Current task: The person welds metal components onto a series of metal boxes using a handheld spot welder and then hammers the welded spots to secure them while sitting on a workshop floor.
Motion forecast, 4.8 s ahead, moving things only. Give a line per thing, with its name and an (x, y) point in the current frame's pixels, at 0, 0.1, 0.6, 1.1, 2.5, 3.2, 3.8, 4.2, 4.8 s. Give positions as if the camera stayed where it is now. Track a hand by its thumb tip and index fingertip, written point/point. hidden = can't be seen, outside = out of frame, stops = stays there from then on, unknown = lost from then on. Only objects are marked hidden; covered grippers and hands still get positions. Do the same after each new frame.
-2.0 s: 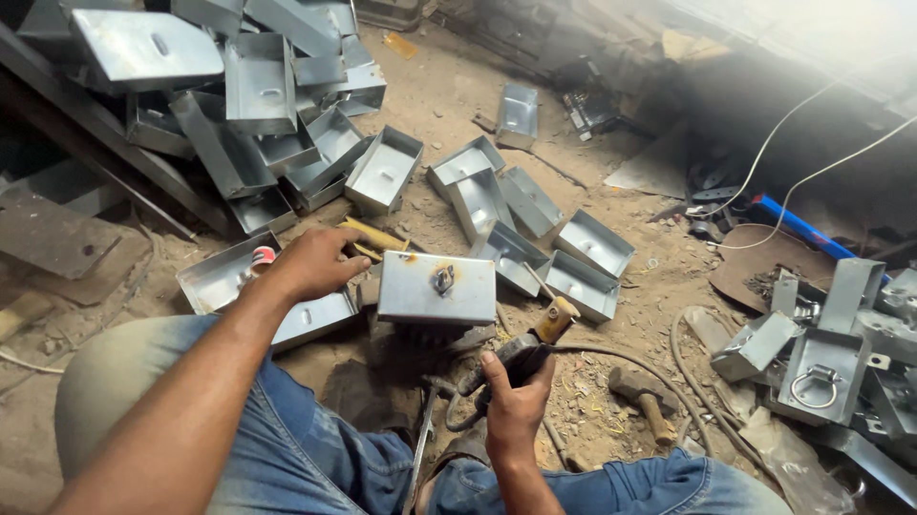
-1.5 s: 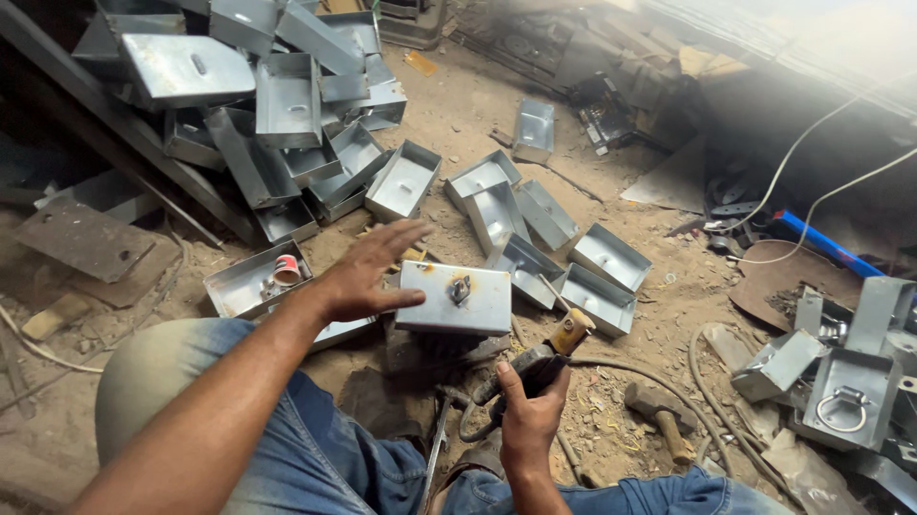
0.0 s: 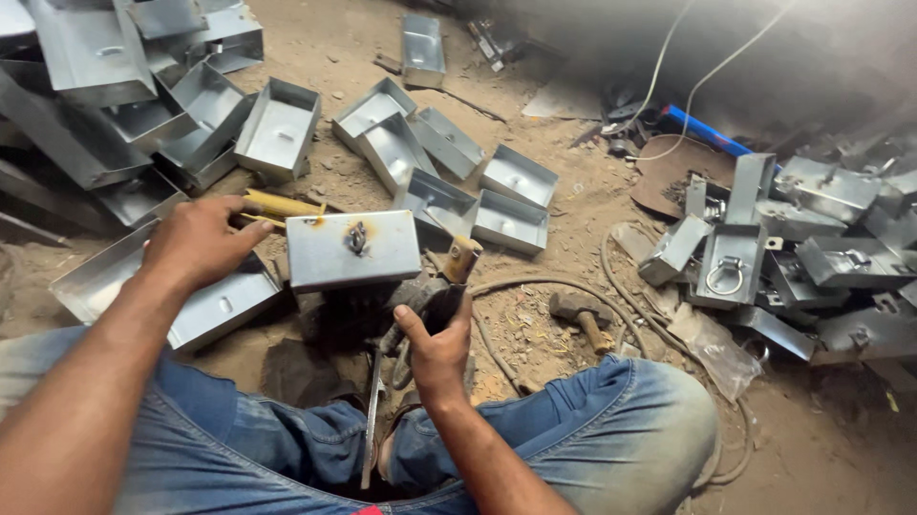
left hand: (270, 229)/(249, 205) (269, 230)/(248, 206) (271, 231)/(251, 210) (269, 230)/(250, 210) (281, 258)/(261, 233) (259, 255)/(269, 239) (216, 229)/(227, 221) (36, 179)/(40, 170) (158, 286)/(141, 278)
right hand: (400, 308)/(434, 284) (400, 308)/(435, 285) (401, 307)/(433, 288) (410, 301)/(443, 282) (412, 305)/(439, 291) (411, 307)/(437, 296) (416, 308)/(445, 289) (419, 304)/(443, 291) (420, 296)/(447, 282)

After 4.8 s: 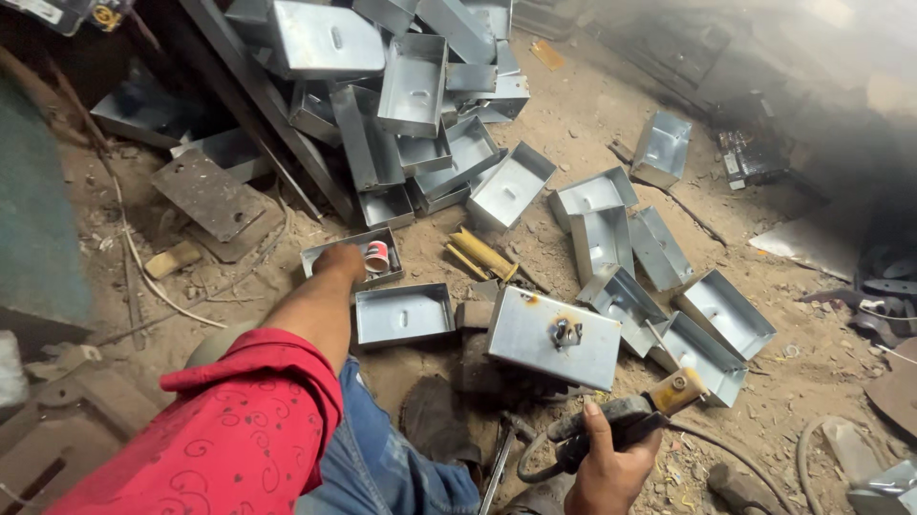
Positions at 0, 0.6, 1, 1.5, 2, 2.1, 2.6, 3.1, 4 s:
welding electrode holder with black handle: (643, 412) (629, 413) (635, 413) (652, 431) (650, 436) (651, 437) (640, 435) (622, 428) (581, 425)
small metal tab with a hole: hidden hidden hidden (426, 244) (505, 316) (516, 308) (533, 332) (512, 334) (502, 356)
left hand: (362, 272)/(354, 260) (359, 276)/(344, 263) (358, 266)/(342, 259) (434, 243)/(437, 243) (527, 323)/(523, 322) (530, 324)/(527, 319) (535, 351)/(536, 336) (512, 350)/(515, 338) (499, 363)/(492, 355)
right hand: (591, 408)/(623, 405) (576, 406)/(606, 407) (576, 406)/(607, 408) (593, 419)/(628, 419) (590, 428)/(630, 422) (589, 429)/(629, 424) (578, 430)/(615, 422) (563, 429)/(599, 416) (528, 441)/(561, 424)

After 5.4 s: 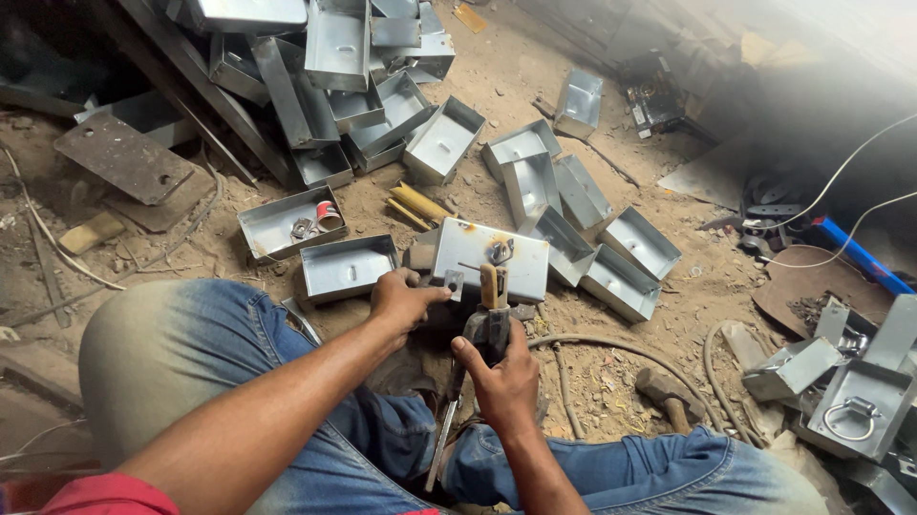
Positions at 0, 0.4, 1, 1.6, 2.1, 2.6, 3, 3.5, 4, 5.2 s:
right hand: (456, 340)/(484, 328) (454, 342)/(487, 326) (458, 342)/(486, 323) (458, 340)/(486, 327) (456, 339)/(481, 328) (457, 343)/(481, 325) (461, 341)/(484, 330) (466, 337)/(489, 331) (458, 338)/(488, 324) (475, 335)/(497, 327)

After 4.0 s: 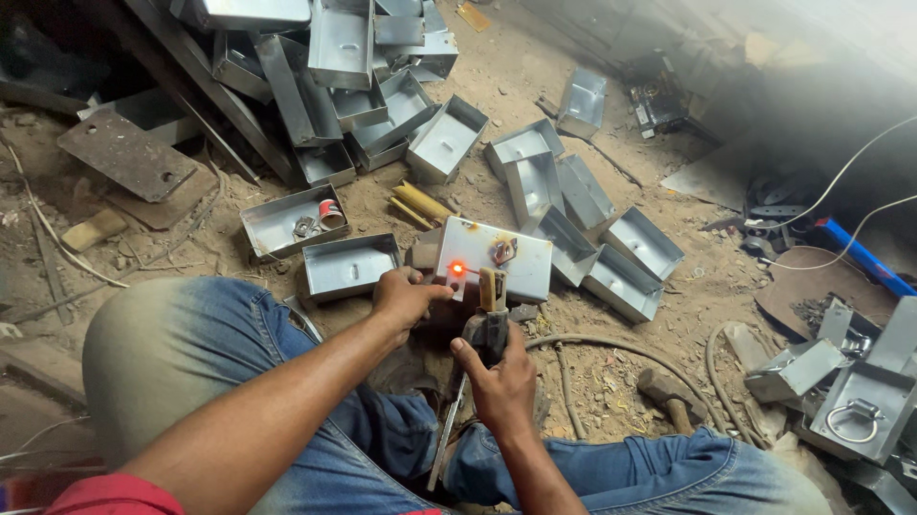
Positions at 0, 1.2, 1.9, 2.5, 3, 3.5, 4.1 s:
welding electrode holder with black handle: (493, 319) (510, 321) stops
left hand: (450, 292)/(428, 285) (449, 292)/(423, 283) (449, 290)/(429, 290) (444, 294)/(427, 286) (436, 292)/(420, 294) (441, 291)/(433, 293) (476, 381)/(457, 360)

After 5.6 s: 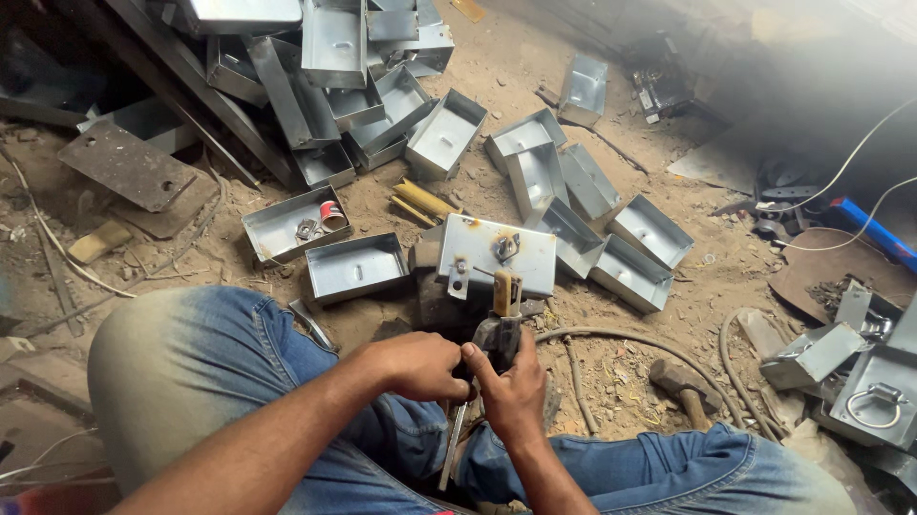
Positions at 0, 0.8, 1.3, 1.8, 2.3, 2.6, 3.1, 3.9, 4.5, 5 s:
left hand: (463, 395)/(437, 386) (464, 397)/(436, 388) (466, 400)/(437, 389) (466, 399)/(438, 391) (464, 396)/(435, 393) (462, 395)/(434, 391) (461, 393)/(434, 384) (462, 397)/(431, 396) (466, 396)/(441, 388) (473, 390)/(460, 377)

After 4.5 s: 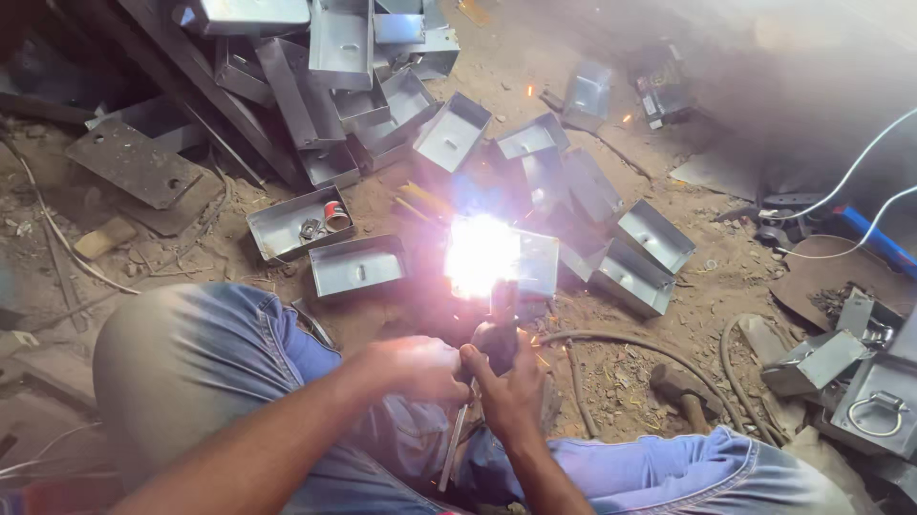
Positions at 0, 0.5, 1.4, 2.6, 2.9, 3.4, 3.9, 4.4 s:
welding electrode holder with black handle: (500, 325) (501, 323) (504, 319) (475, 329) stops
left hand: (467, 399)/(443, 391) (475, 393)/(462, 380) (484, 405)/(450, 397) (461, 416)/(440, 405) (464, 412)/(442, 406) (459, 427)/(444, 417) (460, 425)/(429, 411) (459, 419)/(443, 411)
right hand: (466, 348)/(489, 335) (477, 345)/(499, 335) (473, 347)/(499, 323) (455, 359)/(484, 323) (454, 362)/(491, 320) (452, 367)/(472, 334) (453, 361)/(474, 322) (453, 361)/(472, 324)

